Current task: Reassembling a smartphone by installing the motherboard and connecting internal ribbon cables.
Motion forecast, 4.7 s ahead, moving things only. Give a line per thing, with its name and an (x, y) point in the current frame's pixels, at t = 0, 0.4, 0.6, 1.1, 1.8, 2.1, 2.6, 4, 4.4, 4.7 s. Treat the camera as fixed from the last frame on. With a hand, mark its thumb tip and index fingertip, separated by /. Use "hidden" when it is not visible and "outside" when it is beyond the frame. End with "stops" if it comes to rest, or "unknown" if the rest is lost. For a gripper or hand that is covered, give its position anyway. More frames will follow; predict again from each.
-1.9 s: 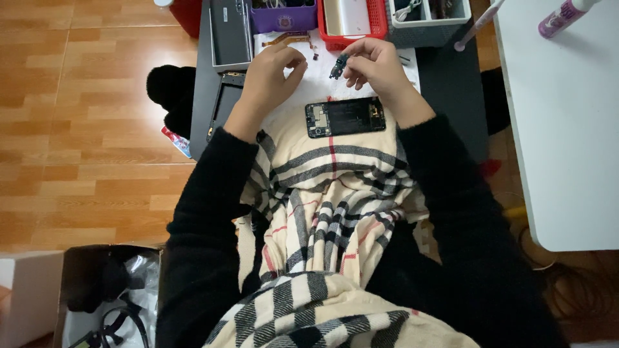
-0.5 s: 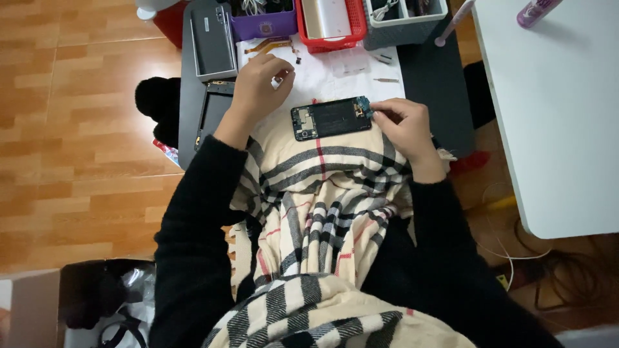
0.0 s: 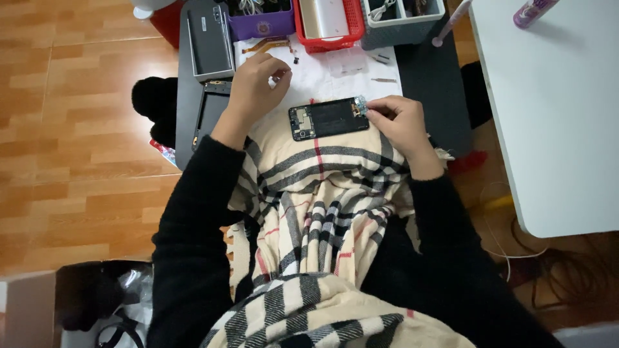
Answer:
small blue circuit board: (361, 105) (359, 106) (359, 105) (360, 106) (361, 106) (366, 105) (373, 100) (376, 111) (380, 100) (388, 101)
right hand: (367, 113)/(365, 105) (366, 115)/(363, 108) (366, 115)/(363, 109) (367, 112)/(364, 104) (368, 111)/(366, 106) (372, 109)/(372, 104) (379, 105)/(376, 103) (372, 116)/(369, 102) (384, 105)/(377, 82) (384, 104)/(388, 94)

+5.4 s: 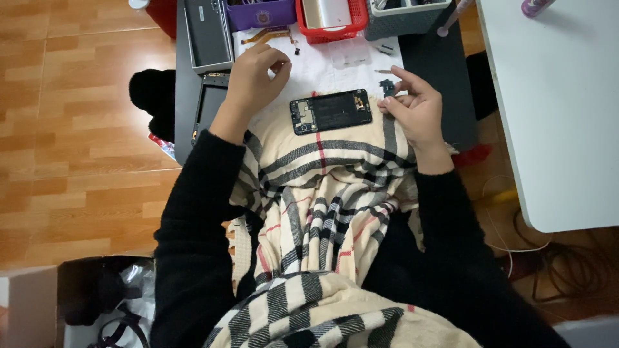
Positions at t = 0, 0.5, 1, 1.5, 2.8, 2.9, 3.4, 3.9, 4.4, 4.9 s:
small blue circuit board: (388, 88) (376, 94) (367, 100) (362, 101) stops
right hand: (385, 98)/(392, 69) (373, 97)/(367, 81) (367, 102)/(360, 81) (366, 98)/(363, 84) (359, 111)/(355, 92) (360, 110)/(355, 91) (359, 108)/(354, 88) (363, 100)/(359, 96) (364, 104)/(357, 106) (366, 105)/(361, 107)

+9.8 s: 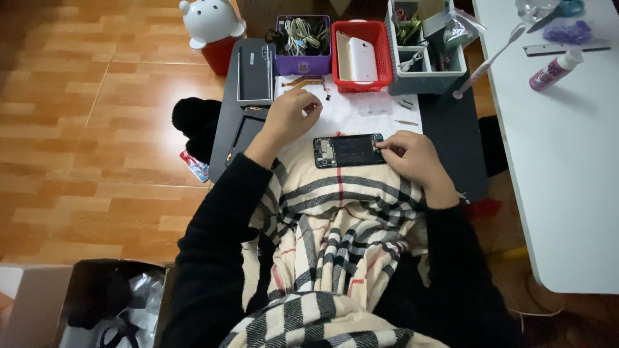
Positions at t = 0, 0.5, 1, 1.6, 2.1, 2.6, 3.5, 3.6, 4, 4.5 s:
left hand: (318, 108)/(319, 106) (318, 108)/(319, 106) (318, 108)/(319, 107) (315, 106)/(316, 103) (311, 110)/(318, 98) (311, 108)/(318, 91) (314, 111)/(323, 99) stops
right hand: (383, 149)/(379, 146) (383, 148)/(379, 145) (384, 149)/(378, 146) (383, 149)/(379, 146) (385, 149)/(379, 142) (386, 149)/(380, 132) (380, 151)/(382, 122) stops

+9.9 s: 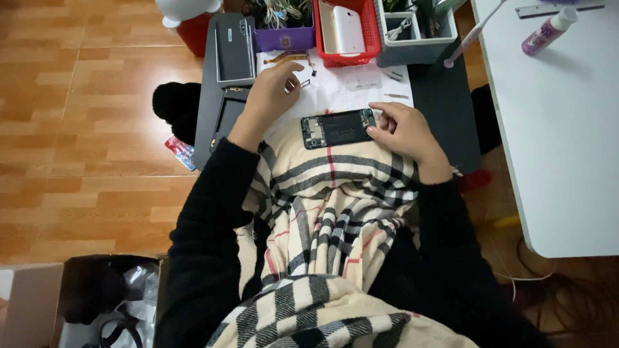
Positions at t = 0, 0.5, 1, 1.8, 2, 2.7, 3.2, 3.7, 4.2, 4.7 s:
tiny flex connector part: (311, 64) (311, 64) (311, 64) (311, 64) (311, 64) (311, 64) (311, 64) (311, 64) (310, 63) (295, 64)
left hand: (295, 86)/(302, 69) (295, 88)/(302, 73) (296, 87)/(303, 74) (295, 88)/(303, 76) (293, 87)/(302, 77) (299, 90)/(304, 87) (298, 89)/(302, 85) (297, 82)/(299, 77) (309, 70)/(302, 69) (293, 67)/(288, 75)
right hand: (372, 129)/(367, 107) (371, 131)/(367, 107) (369, 144)/(395, 164) (356, 148)/(377, 166) (357, 148)/(377, 165) (357, 148)/(374, 164) (364, 142)/(359, 126) (362, 148)/(384, 166) (361, 150)/(379, 166) (364, 147)/(375, 163)

